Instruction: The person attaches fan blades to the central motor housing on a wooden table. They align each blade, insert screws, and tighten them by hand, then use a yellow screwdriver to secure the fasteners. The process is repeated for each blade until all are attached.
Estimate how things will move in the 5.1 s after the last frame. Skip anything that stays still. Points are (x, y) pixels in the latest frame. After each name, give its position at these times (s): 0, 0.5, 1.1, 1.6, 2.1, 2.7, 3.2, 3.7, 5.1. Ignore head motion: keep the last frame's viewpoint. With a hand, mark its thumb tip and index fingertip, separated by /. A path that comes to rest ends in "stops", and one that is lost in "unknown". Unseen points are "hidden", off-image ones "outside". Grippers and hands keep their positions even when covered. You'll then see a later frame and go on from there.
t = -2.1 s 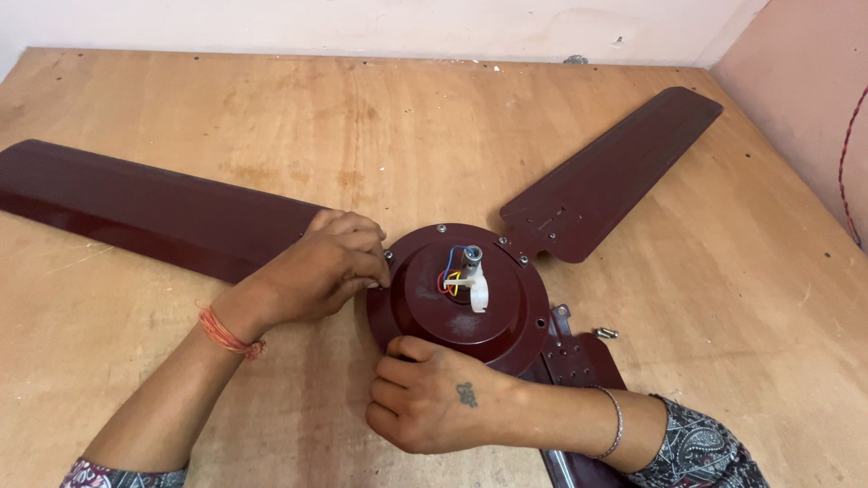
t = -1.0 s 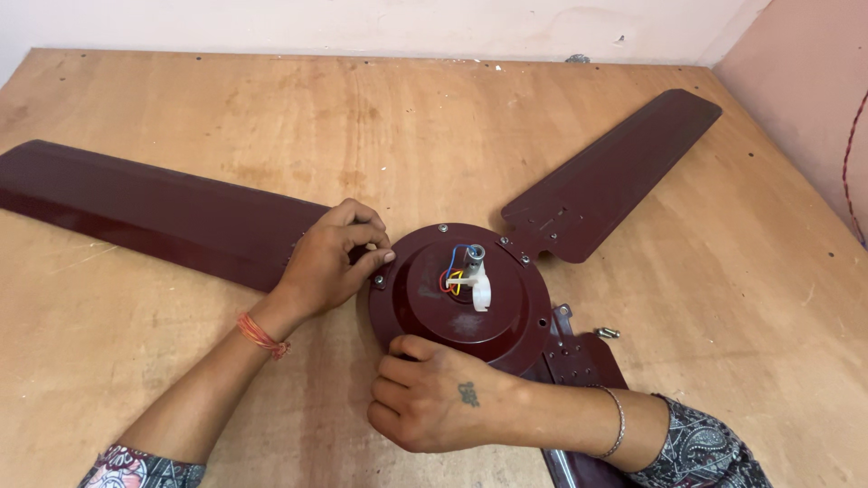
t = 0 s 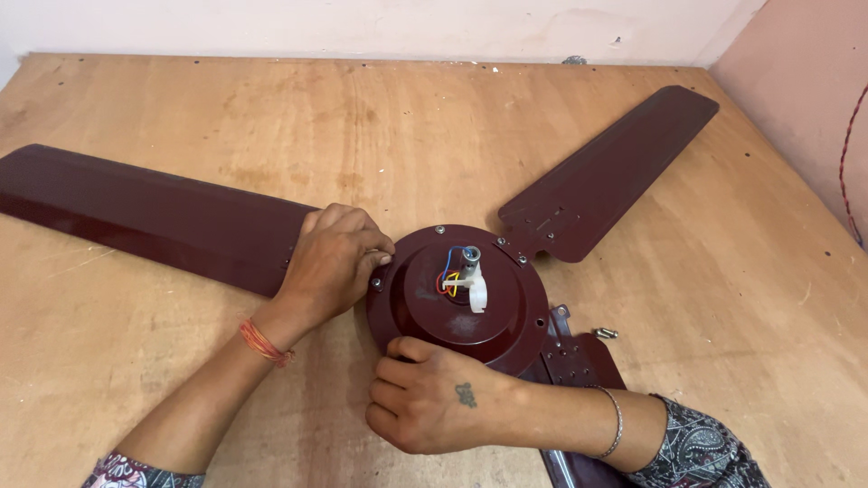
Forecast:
left hand: (384, 257)/(386, 255) (376, 259)/(389, 258) (360, 254)/(394, 253) (373, 252)/(386, 248) (385, 245)/(382, 249) (392, 258)/(380, 254) (394, 256)/(384, 251) (387, 257)/(385, 252) (377, 278)/(390, 261)

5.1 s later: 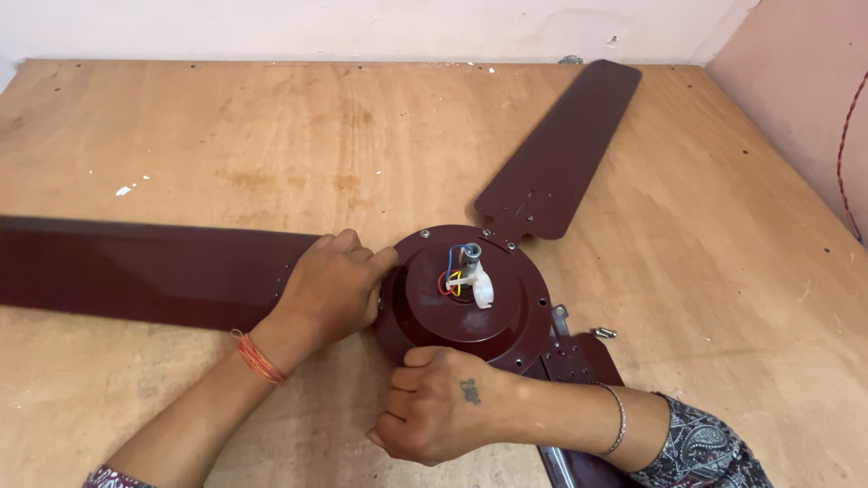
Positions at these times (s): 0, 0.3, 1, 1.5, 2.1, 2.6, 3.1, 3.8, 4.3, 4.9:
yellow screwdriver: hidden hidden hidden (516, 423) (517, 423) (513, 415) (509, 420) (491, 479) stops
silver screw: (606, 332) (606, 332) (606, 332) hidden hidden hidden (573, 300) hidden hidden hidden
left hand: (372, 281)/(385, 264) (372, 284)/(384, 264) (426, 317)/(437, 289) (486, 440)/(497, 429) (490, 443)/(499, 435) (489, 437)/(496, 427) (488, 442)/(493, 434) (474, 397)/(501, 371) (467, 384)/(493, 354) (468, 382)/(493, 351)
right hand: (377, 435)/(419, 420) (375, 433)/(424, 422) (381, 445)/(425, 430) (565, 302)/(556, 282) (603, 332)/(591, 317) (594, 337)/(583, 318) (574, 312)/(575, 301) (555, 272)/(557, 283) (551, 283)/(553, 276) (554, 286)/(553, 283)

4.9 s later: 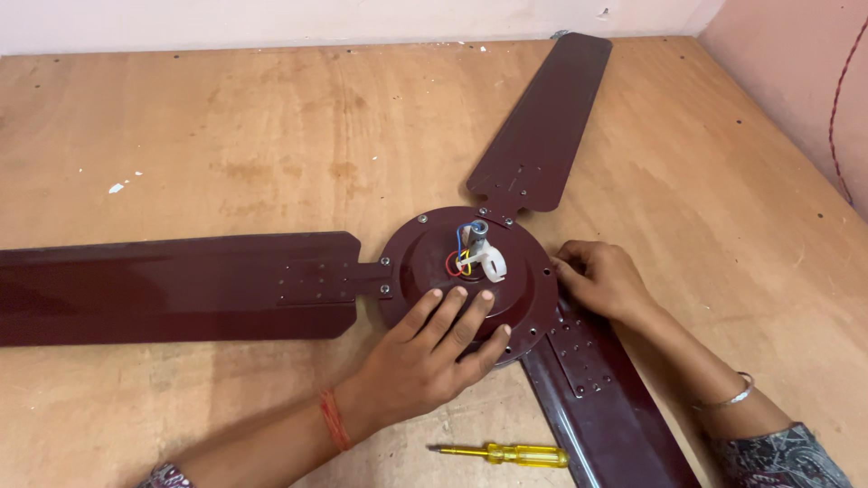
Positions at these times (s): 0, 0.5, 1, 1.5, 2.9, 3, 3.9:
maroon fan blade: (605, 407) (605, 407) (605, 407) (605, 407) (621, 423) (622, 424) (619, 444)
yellow screwdriver: (505, 454) (505, 454) (544, 440) (433, 427) (460, 419) stops
silver screw: hidden hidden hidden (567, 391) (518, 420) (507, 408) hidden
silver screw: hidden hidden hidden (569, 401) (519, 435) hidden hidden
left hand: (476, 359)/(500, 328) (495, 397)/(513, 361) (509, 444)/(526, 422) (462, 458)/(476, 419) (513, 405)/(529, 412) (504, 400)/(521, 405) (531, 479)/(550, 433)
right hand: (555, 263)/(554, 260) (577, 304)/(586, 302) (625, 325)/(621, 318) (601, 364)/(561, 369) (586, 339)/(594, 299) (582, 342)/(590, 299) (584, 343)/(581, 368)

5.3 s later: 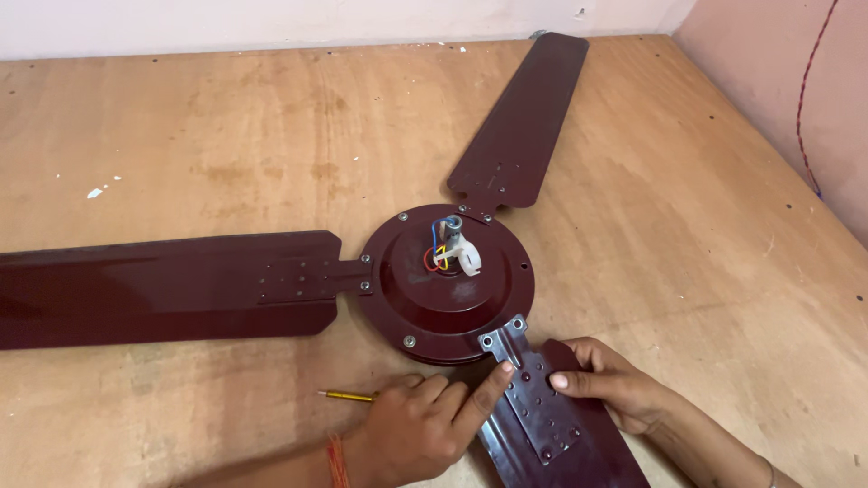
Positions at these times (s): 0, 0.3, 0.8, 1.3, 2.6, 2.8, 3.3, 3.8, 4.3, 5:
silver screw: hidden hidden hidden hidden hidden (465, 396) (472, 381) (480, 365) (488, 349) (489, 346)
left hand: (468, 406)/(505, 362) (464, 409)/(502, 360) (470, 413)/(508, 367) (471, 407)/(507, 363) (461, 412)/(484, 376) (460, 405)/(477, 367) (473, 392)/(485, 351) (482, 352)/(499, 328) (472, 350)/(495, 328) (475, 368)/(500, 347)
right hand: (552, 380)/(524, 369) (544, 373)/(526, 340) (522, 358)/(519, 348) (543, 386)/(537, 335) (540, 373)/(521, 338) (541, 372)/(522, 337) (534, 378)/(519, 336) (534, 387)/(518, 345) stops

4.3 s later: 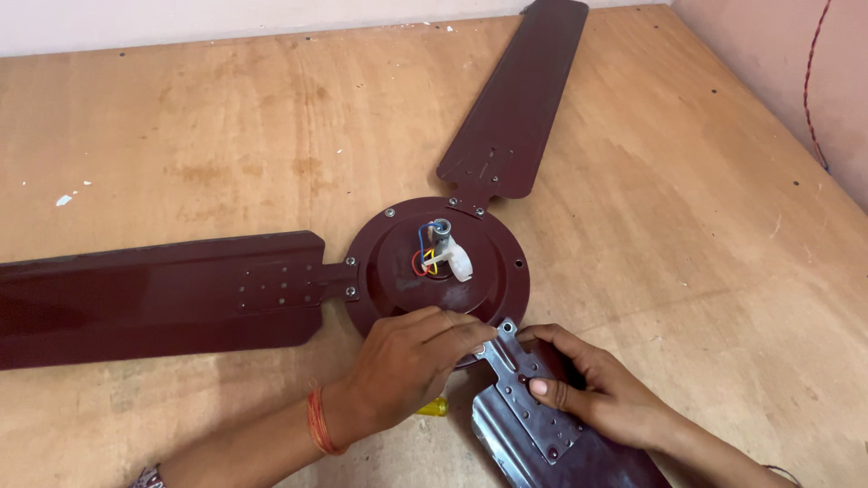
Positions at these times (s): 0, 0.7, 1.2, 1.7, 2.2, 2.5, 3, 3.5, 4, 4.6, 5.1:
left hand: (464, 353)/(487, 330) (468, 370)/(493, 348) (478, 363)/(491, 337) (464, 367)/(492, 346) (489, 367)/(491, 345) (480, 358)/(489, 341) (479, 364)/(488, 339) (483, 366)/(484, 337) (491, 364)/(485, 335) (476, 359)/(488, 341) (480, 366)/(488, 338)

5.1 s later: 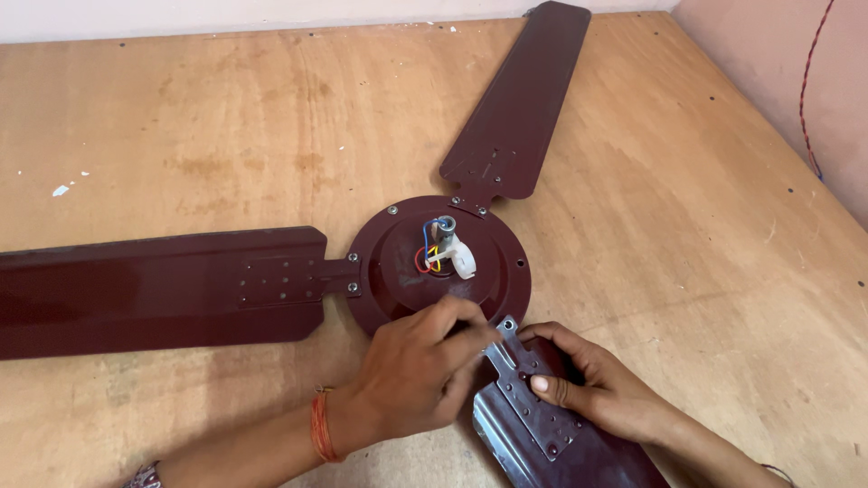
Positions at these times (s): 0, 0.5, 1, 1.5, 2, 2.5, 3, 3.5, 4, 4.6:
silver screw: hidden hidden hidden hidden hidden hidden hidden (488, 327) (501, 328) (516, 328)
left hand: (481, 366)/(489, 338) (488, 363)/(485, 333) (478, 359)/(487, 338) (471, 361)/(489, 343) (484, 356)/(484, 344) (447, 370)/(484, 353) (425, 356)/(465, 357) (491, 335)/(495, 312) (518, 323)/(534, 315) (511, 329)/(520, 330)

